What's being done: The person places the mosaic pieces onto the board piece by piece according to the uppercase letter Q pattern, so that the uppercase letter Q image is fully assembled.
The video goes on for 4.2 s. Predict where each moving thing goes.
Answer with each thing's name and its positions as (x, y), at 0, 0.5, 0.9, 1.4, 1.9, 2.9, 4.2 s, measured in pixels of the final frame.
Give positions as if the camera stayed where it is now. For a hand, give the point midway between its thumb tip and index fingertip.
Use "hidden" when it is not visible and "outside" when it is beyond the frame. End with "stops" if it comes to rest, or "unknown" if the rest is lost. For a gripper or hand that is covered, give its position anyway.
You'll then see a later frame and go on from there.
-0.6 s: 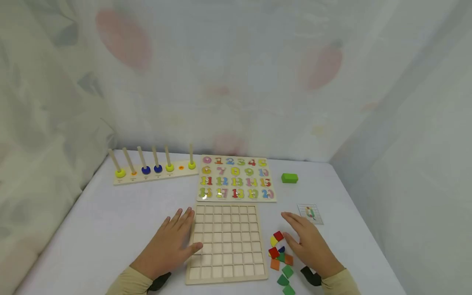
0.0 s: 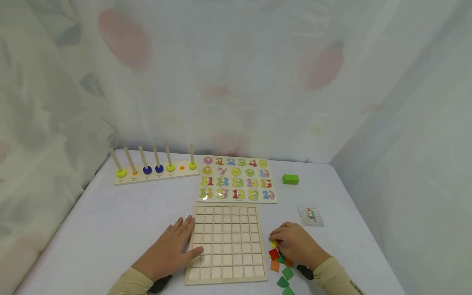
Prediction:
yellow quarter-circle tile: (274, 243) (259, 230) (232, 220) (219, 220) stops
red square tile: (274, 254) (274, 254) hidden hidden hidden (274, 253) (234, 221)
right hand: (268, 245) (254, 233) (227, 224) (214, 223) (213, 225) (264, 253) (228, 228)

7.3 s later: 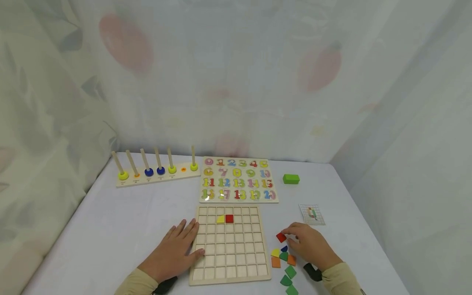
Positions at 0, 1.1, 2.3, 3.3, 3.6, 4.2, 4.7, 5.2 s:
yellow quarter-circle tile: (276, 252) (275, 252) (238, 217) stops
orange square tile: (276, 262) (276, 262) (276, 262) (276, 262) (276, 262) (276, 262) (275, 263) (277, 252)
right hand: (278, 242) (269, 256) (233, 221) (231, 223) (243, 218) (270, 254) (268, 267) (270, 256)

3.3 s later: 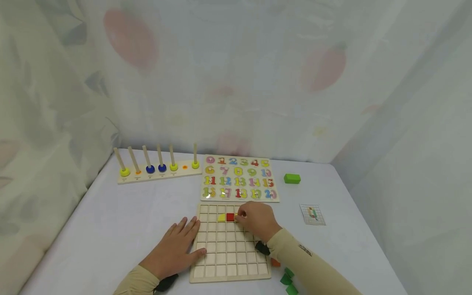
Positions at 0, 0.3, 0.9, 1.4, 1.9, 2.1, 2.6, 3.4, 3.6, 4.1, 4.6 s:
orange square tile: (275, 262) (275, 262) (275, 262) (275, 262) (278, 251) (275, 247) (250, 239) (224, 228) stops
right hand: (232, 221) (244, 216) (271, 253) (268, 266) (271, 255) (268, 248) (244, 242) (218, 235) (216, 233) (214, 236) (221, 246)

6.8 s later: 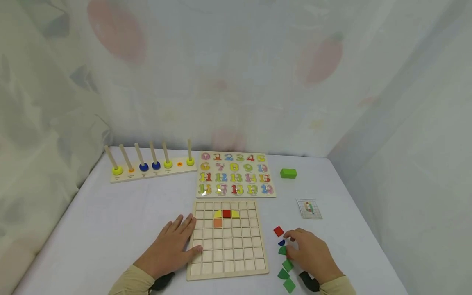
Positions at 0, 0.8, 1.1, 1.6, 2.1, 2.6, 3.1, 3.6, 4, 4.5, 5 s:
orange square tile: (290, 255) (291, 253) (293, 249) (291, 249) (272, 239) (237, 240) (219, 234) stops
right hand: (281, 246) (286, 258) (286, 253) (286, 252) (265, 240) (229, 243) (215, 239) (212, 239) (210, 239) (216, 244) (251, 244)

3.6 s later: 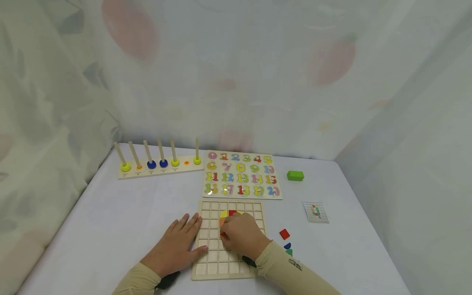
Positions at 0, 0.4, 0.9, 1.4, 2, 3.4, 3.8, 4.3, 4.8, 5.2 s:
green square tile: (296, 267) (296, 267) (296, 267) (296, 267) (296, 267) (289, 253) (252, 233) (243, 224) stops
right hand: (218, 239) (216, 239) (222, 245) (257, 246) (289, 252) (284, 259) (247, 236) (238, 229) (236, 232) (259, 247)

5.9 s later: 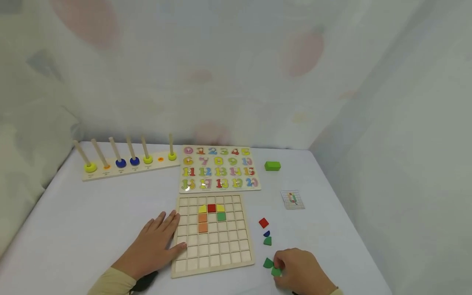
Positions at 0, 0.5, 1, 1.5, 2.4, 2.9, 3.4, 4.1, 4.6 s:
green square tile: (277, 271) (255, 255) (227, 231) (222, 226) stops
right hand: (273, 278) (252, 259) (221, 235) (214, 233) (249, 231) (265, 247) (264, 249) (259, 248) (260, 247)

